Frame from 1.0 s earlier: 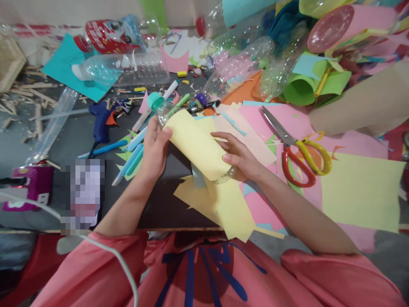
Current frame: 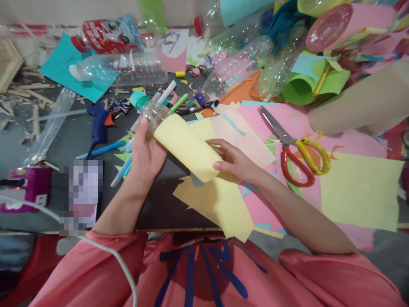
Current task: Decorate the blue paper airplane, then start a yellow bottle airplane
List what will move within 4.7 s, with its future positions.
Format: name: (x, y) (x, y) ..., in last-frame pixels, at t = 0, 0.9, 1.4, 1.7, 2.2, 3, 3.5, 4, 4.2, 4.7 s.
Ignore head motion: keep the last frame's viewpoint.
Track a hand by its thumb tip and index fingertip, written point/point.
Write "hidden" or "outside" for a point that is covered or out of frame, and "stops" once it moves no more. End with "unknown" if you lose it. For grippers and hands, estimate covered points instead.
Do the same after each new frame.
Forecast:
plastic bottle wrapped in yellow paper: (183, 143) (188, 108) (203, 114) (197, 112) (193, 110) stops
yellow paper strip: (224, 191) (224, 191) (225, 175) (223, 177) (203, 149) (197, 149) (201, 144) (209, 163) (207, 168) (206, 173)
left hand: (149, 113)/(165, 110) (183, 140)/(176, 116) (186, 144)/(190, 140) (194, 145)/(193, 132) unknown
right hand: (209, 167)/(202, 146) (211, 152)/(208, 133) (215, 154)/(213, 132) (214, 155)/(209, 160) (220, 150)/(205, 140) (208, 169)/(204, 175) (208, 156)/(223, 163) (213, 153)/(209, 153) (210, 155)/(208, 159) (212, 151)/(224, 162)

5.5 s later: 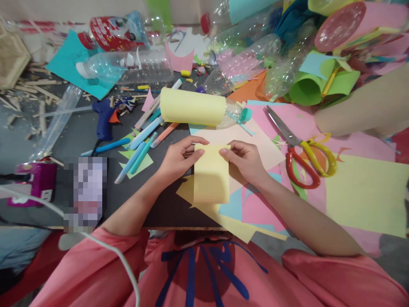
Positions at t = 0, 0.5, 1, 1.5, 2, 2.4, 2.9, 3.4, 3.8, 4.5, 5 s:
yellow paper strip: (212, 173) (211, 173) (211, 174) (206, 186) (216, 153) (213, 137) (214, 127) (214, 128) (215, 128) (217, 125) (219, 129)
left hand: (207, 152)/(207, 148) (206, 151)/(207, 148) (204, 151)/(210, 148) (206, 160)/(212, 161) (208, 160)/(206, 133) (182, 131)/(166, 112) (181, 130)/(180, 128) (183, 129)/(182, 125) (185, 136)/(181, 117) (185, 131)/(184, 131) (186, 138)/(189, 120)
right hand: (219, 149)/(226, 160) (219, 150)/(226, 160) (219, 150)/(226, 161) (213, 163)/(215, 169) (232, 136)/(236, 148) (238, 132)/(245, 146) (239, 129)/(245, 144) (238, 128)/(243, 141) (240, 128)/(246, 138) (240, 127)/(247, 136) (246, 126)/(250, 135)

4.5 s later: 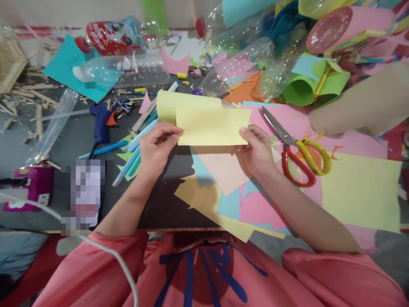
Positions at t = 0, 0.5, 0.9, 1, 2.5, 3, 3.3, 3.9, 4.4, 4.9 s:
yellow paper strip: (213, 126) (215, 131) (216, 131) (217, 131) (219, 141) (216, 132) (213, 156) (207, 150) (210, 150) (209, 153)
left hand: (181, 133)/(181, 132) (183, 139)/(185, 122) (188, 146)/(186, 119) (189, 147)/(187, 119) (213, 166)/(206, 166) (202, 153)/(201, 154) (205, 161)/(212, 155) (205, 155)/(204, 145) (209, 160)/(206, 148) (208, 158)/(207, 153)
right hand: (236, 128)/(243, 137) (241, 127)/(246, 135) (243, 128)/(248, 136) (243, 127)/(248, 135) (224, 144)/(221, 147) (217, 147)/(218, 148) (221, 143)/(219, 145) (219, 149)/(223, 131) (211, 159)/(210, 146) (213, 157)/(214, 155)

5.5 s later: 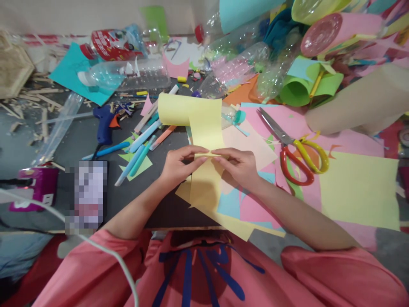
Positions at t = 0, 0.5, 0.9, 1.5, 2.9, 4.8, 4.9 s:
yellow paper strip: (206, 154) (206, 157) (205, 155) (205, 154) (200, 157) (192, 152) (192, 152)
left hand: (208, 158)/(209, 154) (209, 158)/(209, 158) (206, 158)/(208, 159) (204, 151)/(206, 153) (204, 159)/(197, 155) (190, 158)/(194, 142) (189, 159)/(194, 144)
right hand: (212, 157)/(207, 157) (211, 159)/(205, 160) (214, 157)/(209, 159) (220, 154)/(213, 154) (211, 157)/(205, 154) (294, 162)/(289, 141) (292, 157)/(286, 142)

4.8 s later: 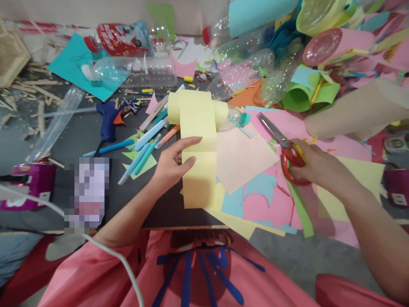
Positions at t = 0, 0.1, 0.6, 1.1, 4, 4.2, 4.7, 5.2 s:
yellow paper strip: (199, 152) (199, 152) (199, 155) (203, 158) (208, 152) (209, 153) stops
scissors with red and yellow handles: (286, 147) (289, 147) (303, 157) (278, 171) (267, 171) (264, 171) (260, 172) hidden
left hand: (197, 158)/(201, 142) (196, 158)/(201, 144) (198, 160)/(201, 142) (197, 164)/(203, 141) (205, 167)/(208, 144) (205, 168)/(210, 145) stops
right hand: (293, 163)/(288, 144) (291, 159)/(286, 145) (289, 165)/(289, 153) (268, 181)/(259, 168) (260, 178)/(259, 175) (258, 181)/(255, 174) (250, 185)/(249, 174) unknown

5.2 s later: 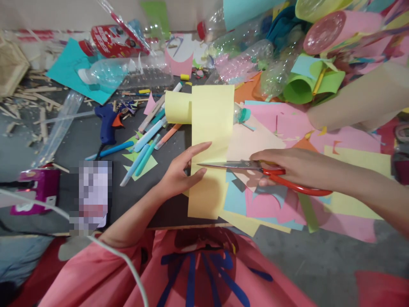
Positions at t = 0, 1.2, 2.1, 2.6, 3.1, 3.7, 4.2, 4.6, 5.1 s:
yellow paper strip: (210, 154) (202, 174) (200, 192) (202, 187) (203, 186) (200, 177) (200, 174) (202, 175) (206, 175)
yellow paper piece: hidden (200, 119) (217, 120) (212, 119) (212, 118) (230, 134) (229, 152) (219, 150) (214, 154)
scissors with red and yellow handles: hidden (261, 164) (275, 148) stops
left hand: (207, 168)/(211, 145) (197, 161)/(203, 137) (198, 162)/(209, 146) (198, 161)/(207, 143) (199, 160)/(207, 143) (195, 154)/(199, 141) (197, 151)/(198, 150) (202, 152)/(203, 149) (201, 150)/(201, 142)

